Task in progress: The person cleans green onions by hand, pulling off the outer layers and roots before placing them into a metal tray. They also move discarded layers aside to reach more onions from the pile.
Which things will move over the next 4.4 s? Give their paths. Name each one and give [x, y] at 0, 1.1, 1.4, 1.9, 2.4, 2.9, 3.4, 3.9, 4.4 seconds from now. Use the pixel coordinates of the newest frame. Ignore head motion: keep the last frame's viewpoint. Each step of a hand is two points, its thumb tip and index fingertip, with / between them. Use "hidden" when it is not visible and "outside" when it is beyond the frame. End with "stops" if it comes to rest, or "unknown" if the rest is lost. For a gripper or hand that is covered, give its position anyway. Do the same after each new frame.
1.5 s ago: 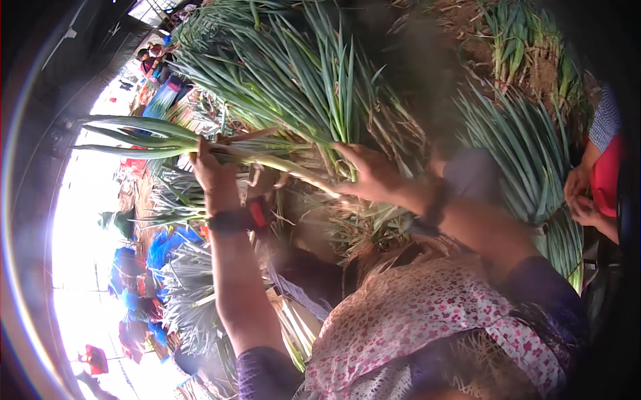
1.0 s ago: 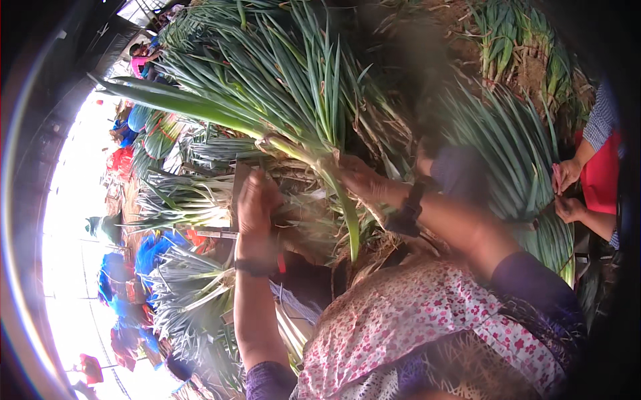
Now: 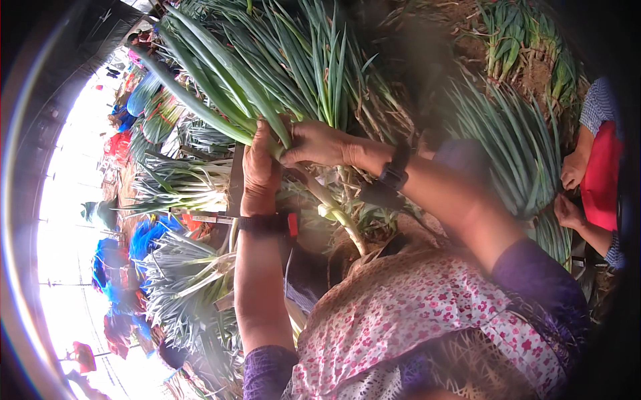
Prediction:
green onion with long white stalk: [275, 152] [212, 153] [231, 181] [211, 211] [190, 243] [170, 292] [232, 368] [293, 359] hidden
left hand: [254, 123]/[274, 116] [179, 128]/[191, 132] [199, 153]/[214, 155] [168, 193]/[170, 199] [158, 235]/[160, 234] [133, 317]/[136, 317] outside/[226, 399] [293, 386]/[293, 377] [242, 358]/[248, 357]
right hand: [286, 162]/[284, 151] [303, 211]/[288, 185] [313, 217]/[305, 210] [408, 248]/[399, 238] [444, 256]/[438, 248] [361, 205]/[340, 176] [281, 230]/[283, 228] [375, 192]/[378, 193] [368, 178]/[367, 168]

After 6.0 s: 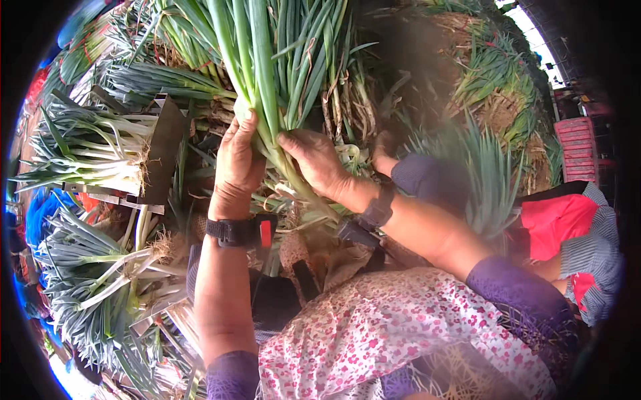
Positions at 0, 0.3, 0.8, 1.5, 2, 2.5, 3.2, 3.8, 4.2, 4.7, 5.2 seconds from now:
slender green onion: [268, 135] [238, 142] [234, 106] [194, 134] [168, 145] [164, 146] [157, 136] [68, 128] [105, 163] [72, 173] [95, 161]
left hand: [249, 110]/[259, 97] [211, 114]/[221, 102] [212, 116]/[214, 93] [163, 120]/[176, 110] [110, 136]/[121, 130] [126, 146]/[134, 141] [130, 134]/[141, 105] [95, 181]/[90, 183] [135, 164]/[149, 153] [138, 182]/[154, 157] [168, 137]/[175, 125]
right hand: [282, 143]/[274, 145] [327, 192]/[333, 195] [264, 148]/[267, 111] [325, 200]/[319, 193] [371, 200]/[364, 189] [334, 215]/[334, 219] [202, 168]/[189, 175] [61, 136]/[61, 129] [114, 168]/[118, 154] [82, 176]/[83, 167] unknown

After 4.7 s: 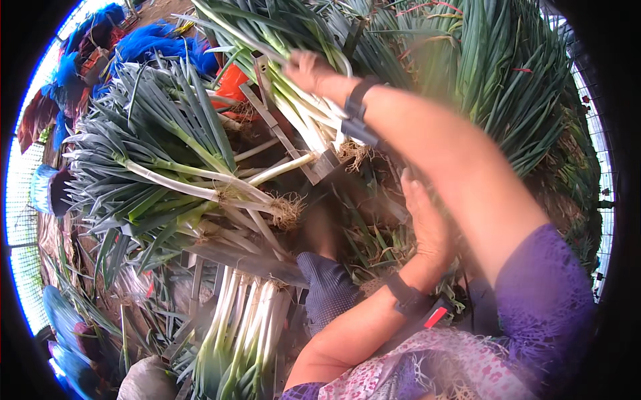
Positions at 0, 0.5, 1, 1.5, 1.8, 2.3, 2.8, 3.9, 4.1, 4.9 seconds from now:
slender green onion: [272, 54] [303, 74] [328, 92] hidden hidden hidden hidden hidden hidden hidden
large leafy green onion: hidden hidden hidden [463, 219] [463, 219] [461, 232] [471, 226] [480, 225] [477, 211] [478, 224]
left hand: [412, 182]/[416, 167] [462, 184]/[450, 167] [431, 186]/[418, 177] [410, 155]/[401, 145] [433, 169]/[427, 162] [470, 208]/[460, 197] [486, 203]/[485, 200] [492, 208]/[487, 204] [494, 193]/[487, 191] [499, 201]/[496, 195]

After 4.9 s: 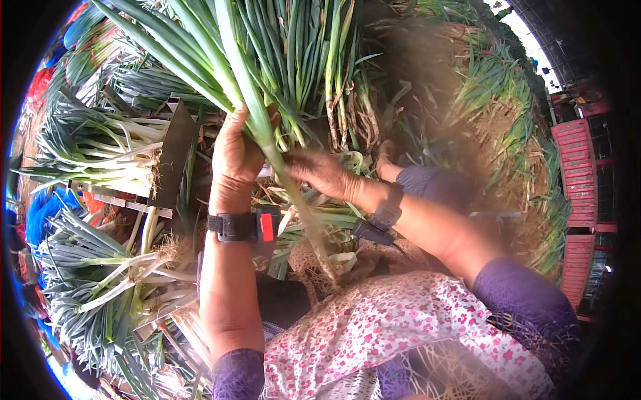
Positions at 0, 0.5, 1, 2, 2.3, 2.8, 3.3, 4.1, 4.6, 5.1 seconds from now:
large leafy green onion: [262, 135] [261, 154] [239, 147] [261, 135] [269, 150] [234, 175] [126, 204] [68, 266] outside [231, 374]
left hand: [238, 103]/[254, 95] [252, 109]/[250, 102] [219, 104]/[226, 104] [244, 103]/[247, 95] [256, 117]/[257, 108] [187, 130]/[201, 132] [72, 183]/[76, 185] unknown
right hand: [282, 165]/[272, 157] [268, 162]/[268, 148] [366, 209]/[367, 209] [293, 179]/[297, 170] [293, 180]/[301, 176] [288, 232]/[294, 220] [425, 262]/[416, 255] [355, 240]/[345, 250] [388, 161]/[383, 161] [388, 172]/[385, 173]

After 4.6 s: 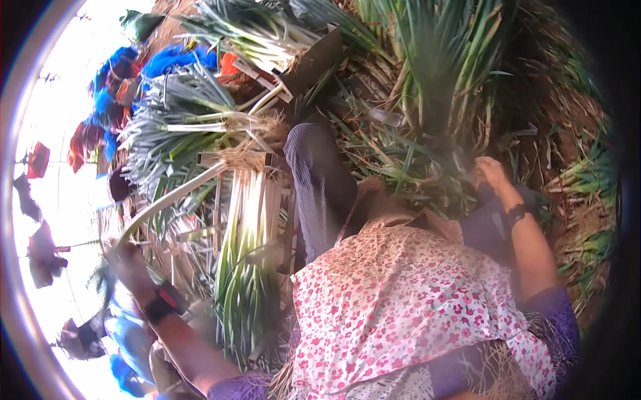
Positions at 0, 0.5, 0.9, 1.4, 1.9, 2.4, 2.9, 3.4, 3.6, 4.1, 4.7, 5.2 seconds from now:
large leafy green onion: [150, 212] [239, 243] hidden hidden hidden hidden hidden hidden hidden hidden hidden hidden
small thin green onion: hidden hidden hidden hidden hidden [452, 101] [475, 112] stops
thick green onion: hidden hidden hidden hidden hidden [415, 101] [434, 73] [394, 88] [376, 88] [378, 76] [377, 87] [335, 62]
left hand: [130, 243]/[125, 238] [239, 265]/[235, 261] [159, 214]/[161, 206] [335, 19]/[339, 18] [346, 50]/[352, 52] [350, 55]/[358, 55] [352, 48]/[360, 49] [398, 65]/[396, 63] [373, 58]/[376, 63] [350, 36]/[387, 39] [377, 47]/[390, 52] [322, 24]/[333, 27]
right hand: [480, 165]/[476, 163] [474, 170]/[471, 170] [462, 173]/[460, 172] [428, 155]/[427, 155] [415, 105]/[423, 109] [449, 111]/[451, 117] [436, 65]/[441, 66] [401, 84]/[401, 81] [418, 149]/[417, 146] [393, 86]/[383, 90] [373, 85]/[375, 72] [430, 202]/[440, 196]

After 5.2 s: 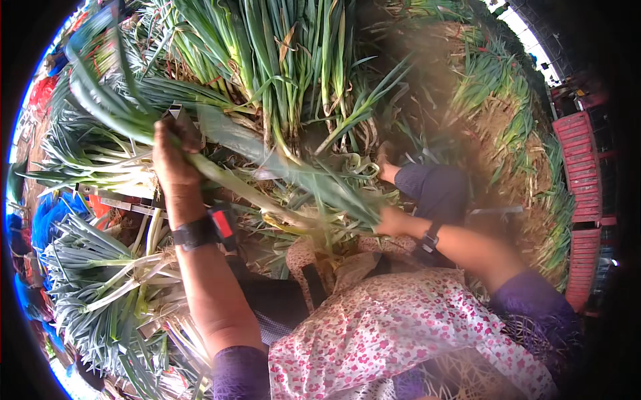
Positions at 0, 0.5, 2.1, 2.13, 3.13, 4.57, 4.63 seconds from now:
thick green onion: [200, 162] [240, 148] [135, 233] [132, 231] [238, 204] [111, 246] [109, 244]
left hand: [164, 121]/[178, 118] [185, 124]/[209, 106] [108, 185]/[97, 179] [94, 197]/[82, 192] [187, 180]/[204, 170] [56, 234]/[70, 232] [55, 228]/[68, 226]
right hand: [367, 229]/[371, 215] [248, 163]/[250, 143] [379, 266]/[375, 264] [396, 263]/[391, 259] [287, 233]/[286, 210] [402, 226]/[389, 212] [384, 220]/[363, 201]

